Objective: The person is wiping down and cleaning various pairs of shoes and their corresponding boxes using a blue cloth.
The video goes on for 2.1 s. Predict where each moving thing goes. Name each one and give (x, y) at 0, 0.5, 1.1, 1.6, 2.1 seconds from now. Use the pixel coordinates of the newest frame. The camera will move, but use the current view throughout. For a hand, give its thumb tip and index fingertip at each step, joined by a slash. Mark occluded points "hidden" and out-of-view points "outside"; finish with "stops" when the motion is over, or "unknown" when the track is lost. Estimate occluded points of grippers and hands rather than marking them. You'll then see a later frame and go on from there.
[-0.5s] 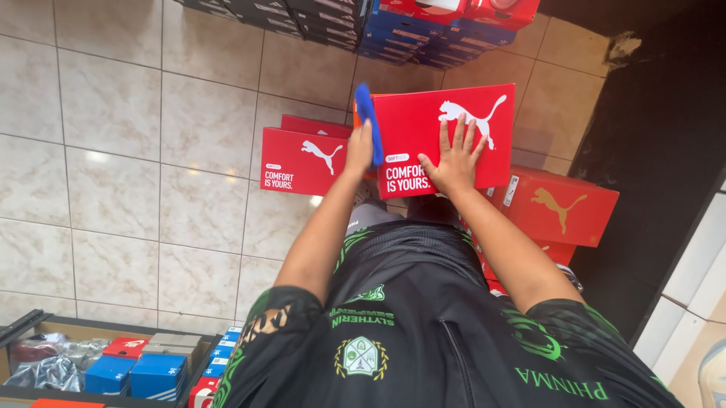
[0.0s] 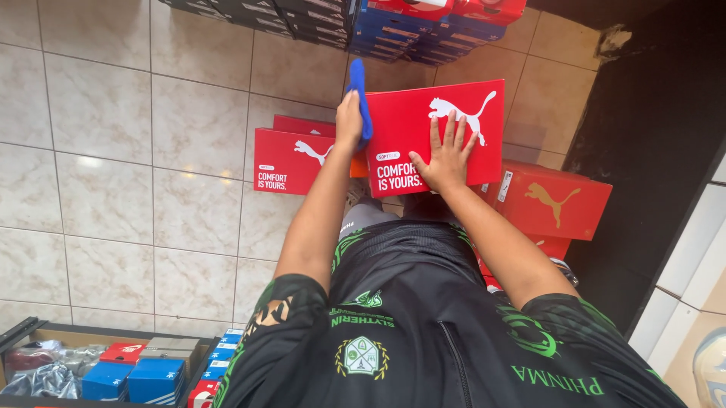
blue cloth: (361, 100) (363, 137) (364, 168) (363, 149) (354, 95)
left hand: (356, 91)/(356, 86) (361, 130)/(370, 131) (361, 163)/(368, 161) (361, 142)/(370, 146) (351, 88)/(357, 91)

